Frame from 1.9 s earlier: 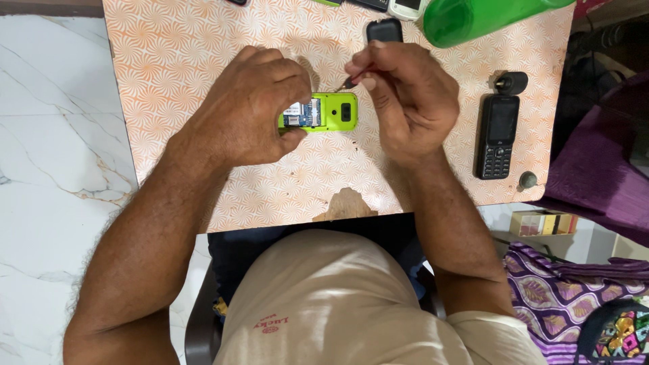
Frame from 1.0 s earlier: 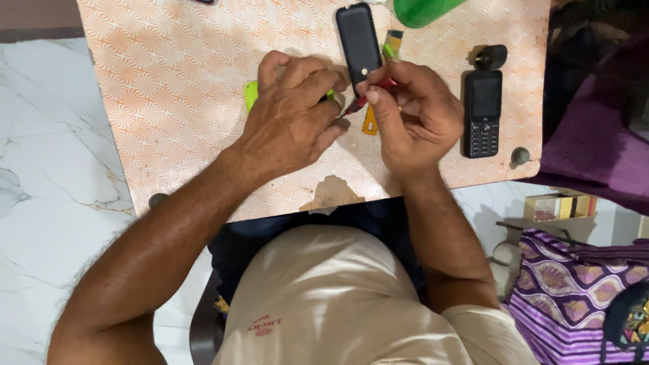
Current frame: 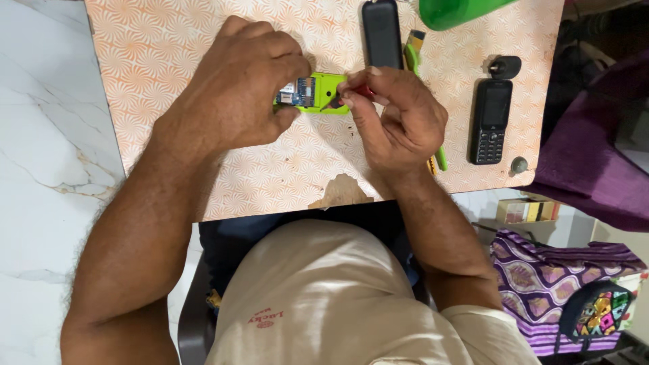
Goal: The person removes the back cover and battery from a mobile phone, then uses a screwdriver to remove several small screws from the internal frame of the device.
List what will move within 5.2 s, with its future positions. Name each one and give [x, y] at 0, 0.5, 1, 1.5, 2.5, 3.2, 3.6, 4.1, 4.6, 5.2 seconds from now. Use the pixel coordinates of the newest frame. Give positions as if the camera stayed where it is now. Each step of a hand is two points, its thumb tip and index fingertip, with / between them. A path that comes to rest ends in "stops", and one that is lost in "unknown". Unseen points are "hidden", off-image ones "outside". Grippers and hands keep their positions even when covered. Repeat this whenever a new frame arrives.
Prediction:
small red screwdriver: [360, 93] [356, 99] [351, 104] [347, 105] [347, 107] stops
right hand: [349, 97]/[369, 74] [347, 100]/[366, 82] [339, 110]/[348, 95] [338, 106]/[350, 95] [336, 115]/[344, 100] [336, 122]/[347, 101] [340, 115]/[345, 105] [333, 118]/[344, 105] [343, 110]/[346, 102] [340, 112]/[345, 95]

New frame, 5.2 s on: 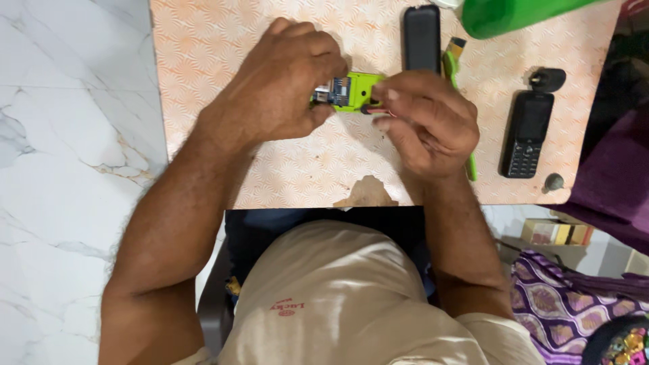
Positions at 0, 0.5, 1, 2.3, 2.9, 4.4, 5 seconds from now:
right hand: [380, 112]/[387, 95] [380, 105]/[392, 91] [383, 110]/[390, 96] [376, 115]/[391, 102] [374, 117]/[391, 102] [378, 115]/[385, 107] [377, 117]/[386, 109]

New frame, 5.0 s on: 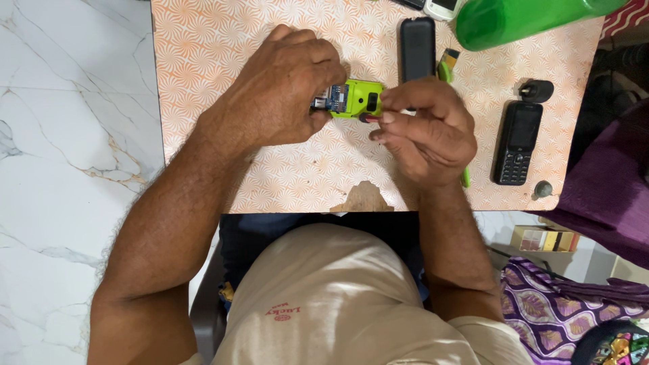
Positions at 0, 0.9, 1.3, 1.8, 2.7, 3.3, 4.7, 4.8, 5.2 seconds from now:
lime green mobile phone: [342, 98] [343, 96] [342, 95] [341, 96] [344, 90] [343, 96] [327, 115] stops
small red screwdriver: [380, 120] [382, 118] [383, 110] [388, 109] [437, 119] [443, 115] [407, 105] stops
left hand: [323, 115]/[342, 79] [323, 114]/[342, 78] [324, 112]/[342, 79] [323, 113]/[340, 79] [389, 137]/[390, 127] [340, 121]/[355, 70] [323, 140]/[353, 105] stops
right hand: [375, 123]/[384, 116] [376, 119]/[380, 110] [384, 115]/[387, 99] [391, 110]/[401, 90] [442, 116]/[473, 98] [460, 109]/[493, 96] [407, 103]/[435, 86] stops

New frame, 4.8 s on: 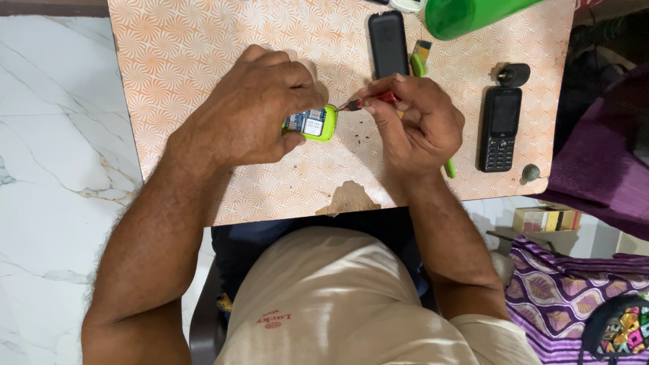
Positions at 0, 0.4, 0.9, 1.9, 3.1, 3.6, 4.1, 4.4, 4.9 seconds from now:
small red screwdriver: [372, 100] [370, 101] [364, 99] [363, 107] [360, 106] [359, 104] [359, 105] [356, 110] [357, 110]
right hand: [371, 100]/[396, 80] [371, 99]/[394, 79] [362, 105]/[379, 79] [352, 119]/[367, 97] [359, 99]/[370, 86] [358, 97]/[366, 81] [358, 101]/[363, 85] [345, 116]/[351, 101] [352, 116]/[355, 102]

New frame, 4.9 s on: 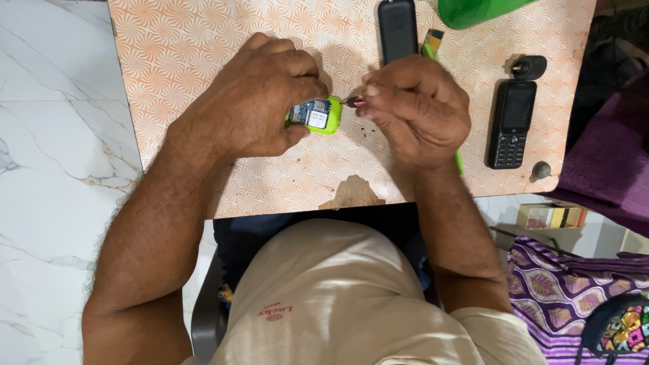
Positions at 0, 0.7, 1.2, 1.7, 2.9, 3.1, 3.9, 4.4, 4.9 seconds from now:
small red screwdriver: [367, 100] [371, 93] [369, 90] [371, 94] [373, 96] [373, 87] [376, 87] [373, 96] [370, 93]
right hand: [362, 106]/[366, 91] [369, 96]/[376, 76] [368, 94]/[370, 75] [365, 97]/[370, 75] [368, 94]/[373, 71] [378, 91]/[385, 56] [379, 88]/[390, 59] [367, 99]/[370, 83] [370, 96]/[375, 81]

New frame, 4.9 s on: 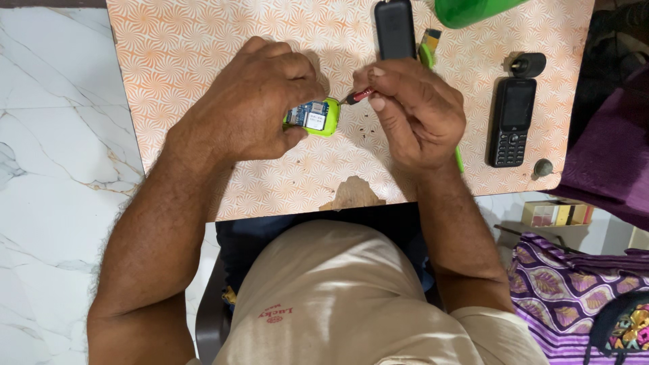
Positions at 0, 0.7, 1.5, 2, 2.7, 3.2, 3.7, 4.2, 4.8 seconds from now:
small red screwdriver: [366, 93] [366, 98] [367, 102] [367, 100] [374, 89] [409, 93] [429, 90] [380, 115] [378, 109]
left hand: [301, 136]/[321, 99] [299, 137]/[319, 101] [299, 136]/[320, 99] [300, 137]/[322, 100] [297, 136]/[321, 102] [366, 130]/[365, 90] [376, 137]/[386, 91] [309, 132]/[331, 95] [309, 129]/[328, 92]
right hand: [366, 96]/[370, 81] [364, 100]/[372, 80] [358, 106]/[366, 78] [360, 107]/[366, 83] [383, 89]/[391, 66] [408, 88]/[430, 67] [438, 80]/[469, 57] [371, 116]/[401, 100] [371, 109]/[400, 96]

